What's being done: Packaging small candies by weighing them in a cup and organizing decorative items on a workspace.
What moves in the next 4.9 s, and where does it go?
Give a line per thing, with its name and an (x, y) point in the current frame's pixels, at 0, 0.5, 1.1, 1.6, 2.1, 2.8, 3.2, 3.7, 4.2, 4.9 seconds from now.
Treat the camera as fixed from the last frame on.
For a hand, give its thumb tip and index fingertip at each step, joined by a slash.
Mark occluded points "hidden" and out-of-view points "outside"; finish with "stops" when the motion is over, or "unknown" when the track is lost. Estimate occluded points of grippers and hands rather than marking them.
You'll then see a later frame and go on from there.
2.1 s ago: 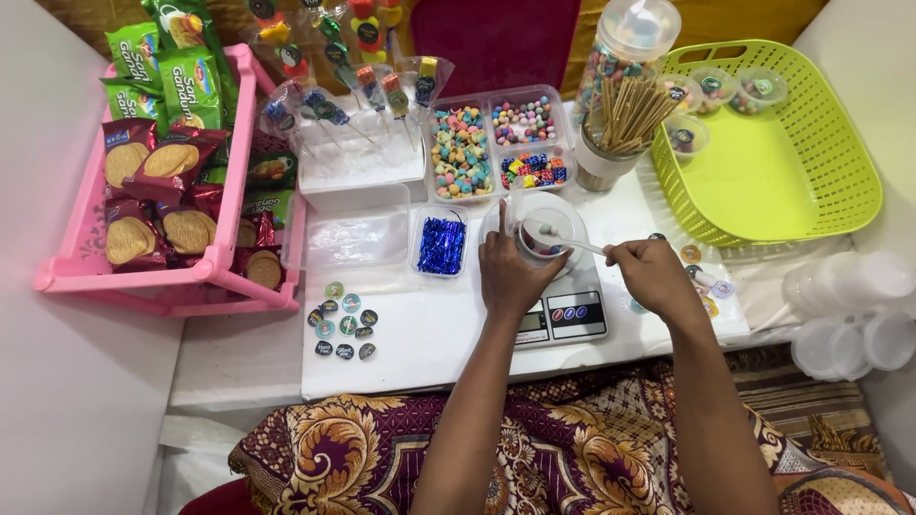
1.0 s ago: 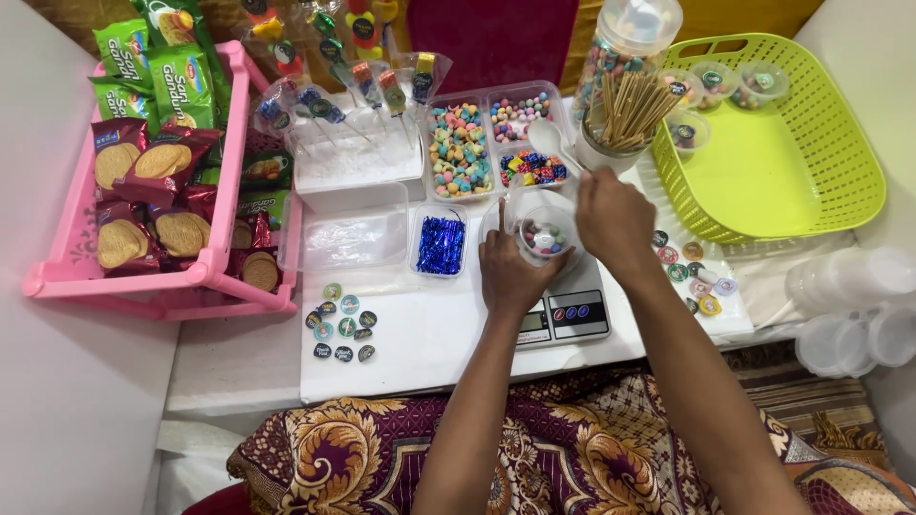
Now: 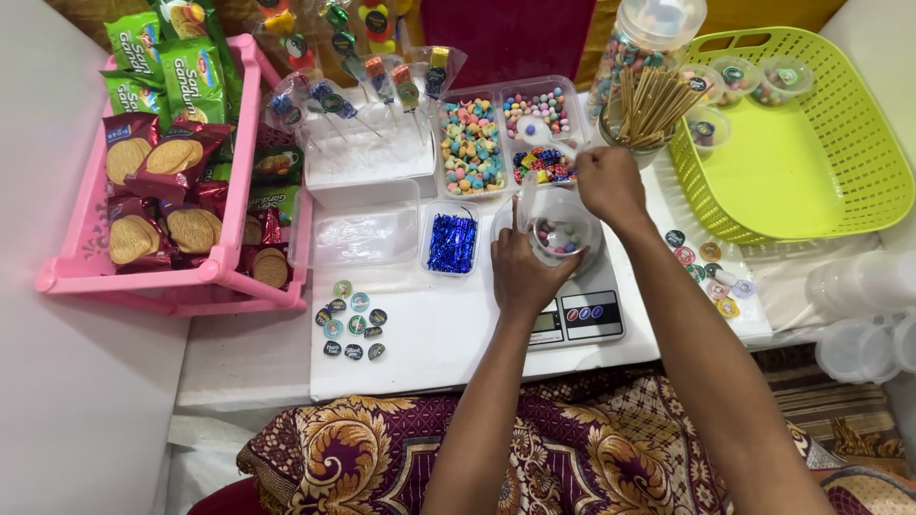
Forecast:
white plastic spoon: (551, 142) (601, 222) (593, 234) (614, 180) (554, 122) (539, 119) (573, 182) (591, 239) (613, 226) (571, 156)
left hand: (583, 251)/(539, 232) (584, 251)/(540, 228) (586, 249)/(532, 215) (581, 250)/(535, 231) (591, 254)/(536, 221) stops
right hand: (583, 160)/(575, 176) (644, 239)/(625, 252) (643, 250)/(643, 275) (641, 220)/(636, 232) (570, 137)/(567, 154) (564, 136)/(552, 152) (617, 198)/(604, 216) (638, 252)/(633, 269) (652, 239)/(652, 257) (598, 185)/(599, 184)

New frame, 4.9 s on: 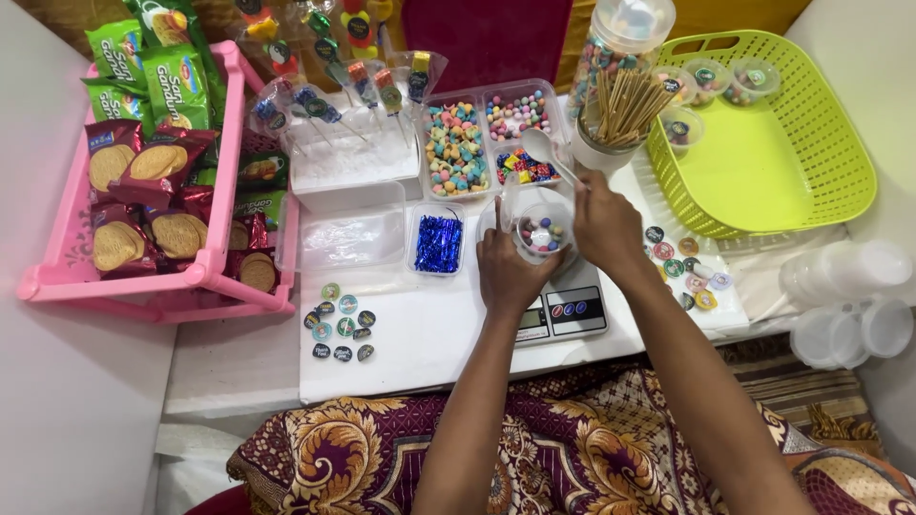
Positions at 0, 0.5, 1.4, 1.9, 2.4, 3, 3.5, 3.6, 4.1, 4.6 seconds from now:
white plastic spoon: (552, 159) (526, 125) (526, 126) (526, 131) (523, 133) (519, 132) stops
right hand: (579, 187)/(581, 186) (545, 147)/(547, 145) (548, 149)/(549, 151) (547, 144)/(549, 158) (545, 147)/(543, 157) (542, 150)/(535, 159) (541, 146)/(539, 160) (541, 147)/(538, 161) (534, 147)/(535, 153) (541, 149)/(535, 160)

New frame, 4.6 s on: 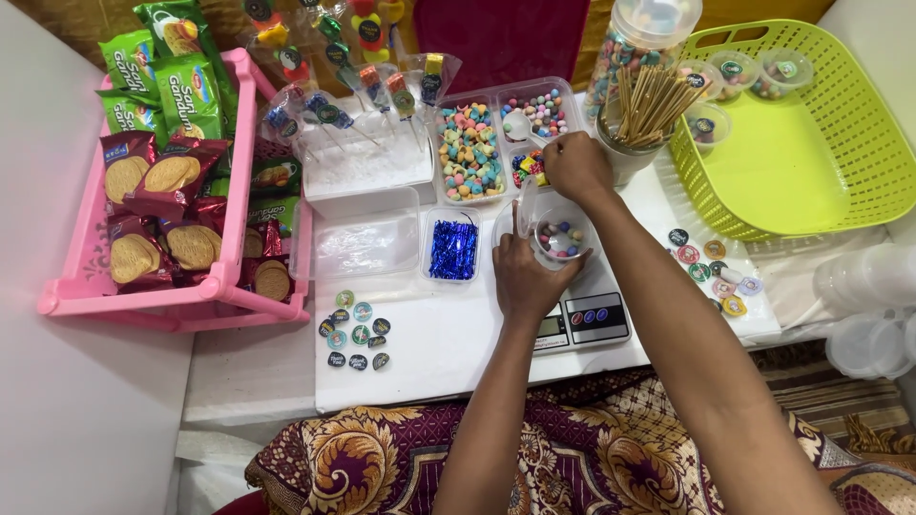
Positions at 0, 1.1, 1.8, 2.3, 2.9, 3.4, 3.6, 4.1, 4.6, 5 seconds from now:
white plastic spoon: (528, 133) (597, 237) (596, 238) (601, 246) (602, 242) (594, 247) stops
left hand: (589, 255)/(539, 234) (580, 257)/(511, 207) stops
right hand: (557, 149)/(550, 161) (642, 261)/(629, 267) (636, 258)/(633, 252) (627, 262)/(626, 249) (627, 257)/(626, 244) (618, 264)/(620, 251) (617, 262)/(620, 251) (623, 262)/(620, 256) (627, 259)/(625, 253) (620, 259)/(621, 248)

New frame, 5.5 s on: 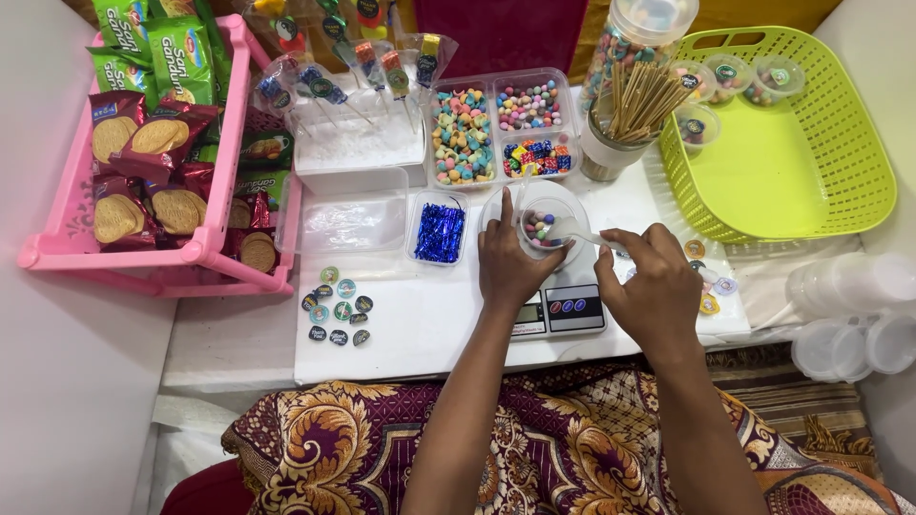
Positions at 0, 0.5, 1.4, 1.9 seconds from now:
white plastic spoon: (582, 235) (583, 234) (596, 224) (579, 165)
left hand: (572, 244)/(507, 191) (572, 246)/(507, 192) (571, 247)/(507, 196) (574, 247)/(524, 222)
right hand: (608, 248)/(608, 237) (608, 249)/(607, 239) (616, 243)/(616, 230) (597, 191)/(602, 187)

